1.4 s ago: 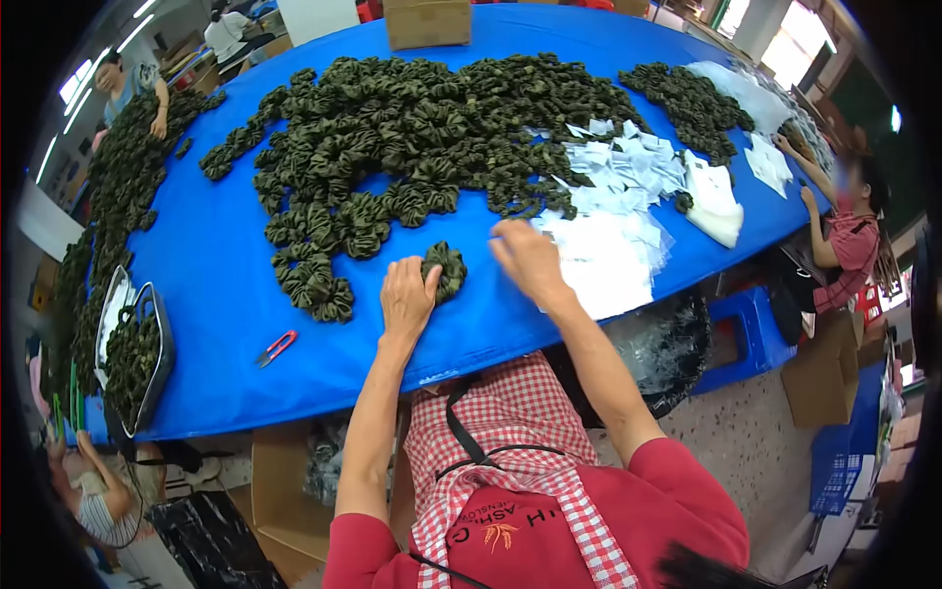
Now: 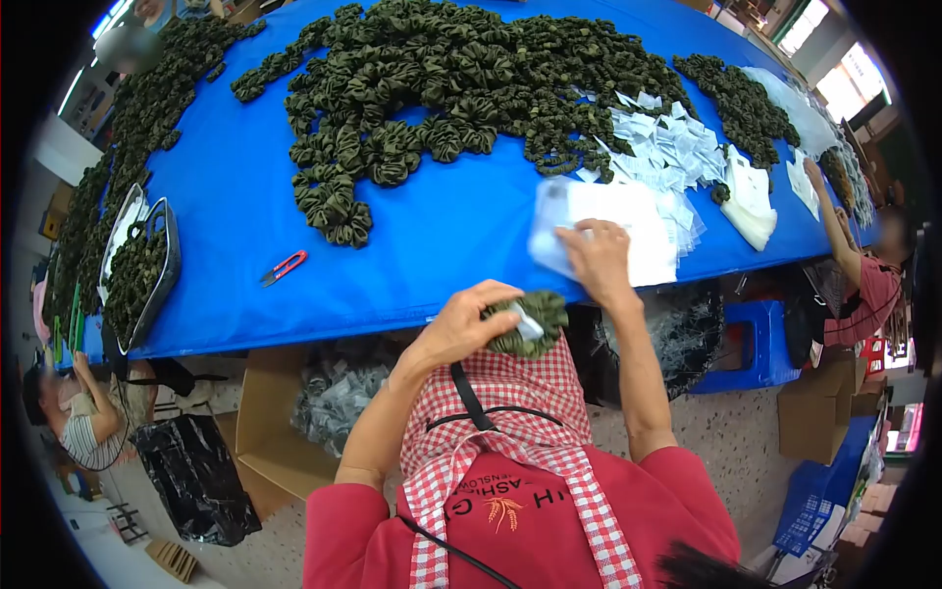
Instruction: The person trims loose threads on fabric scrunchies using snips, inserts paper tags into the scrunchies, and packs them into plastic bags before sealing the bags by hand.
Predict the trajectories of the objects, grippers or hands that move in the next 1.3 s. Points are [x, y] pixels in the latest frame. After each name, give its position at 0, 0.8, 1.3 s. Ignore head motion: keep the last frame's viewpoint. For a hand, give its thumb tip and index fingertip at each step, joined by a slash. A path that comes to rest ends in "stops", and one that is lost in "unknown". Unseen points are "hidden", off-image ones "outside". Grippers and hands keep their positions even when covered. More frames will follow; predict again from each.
dark green scrunchie with white tag: [528, 324] [488, 324] [467, 299]
small bunch of clear plastic bags: [568, 228] [505, 236] [509, 234]
left hand: [514, 317]/[520, 295] [487, 316]/[485, 301] [456, 294]/[461, 270]
right hand: [573, 246]/[565, 230] [512, 261]/[511, 247] [510, 260]/[512, 257]

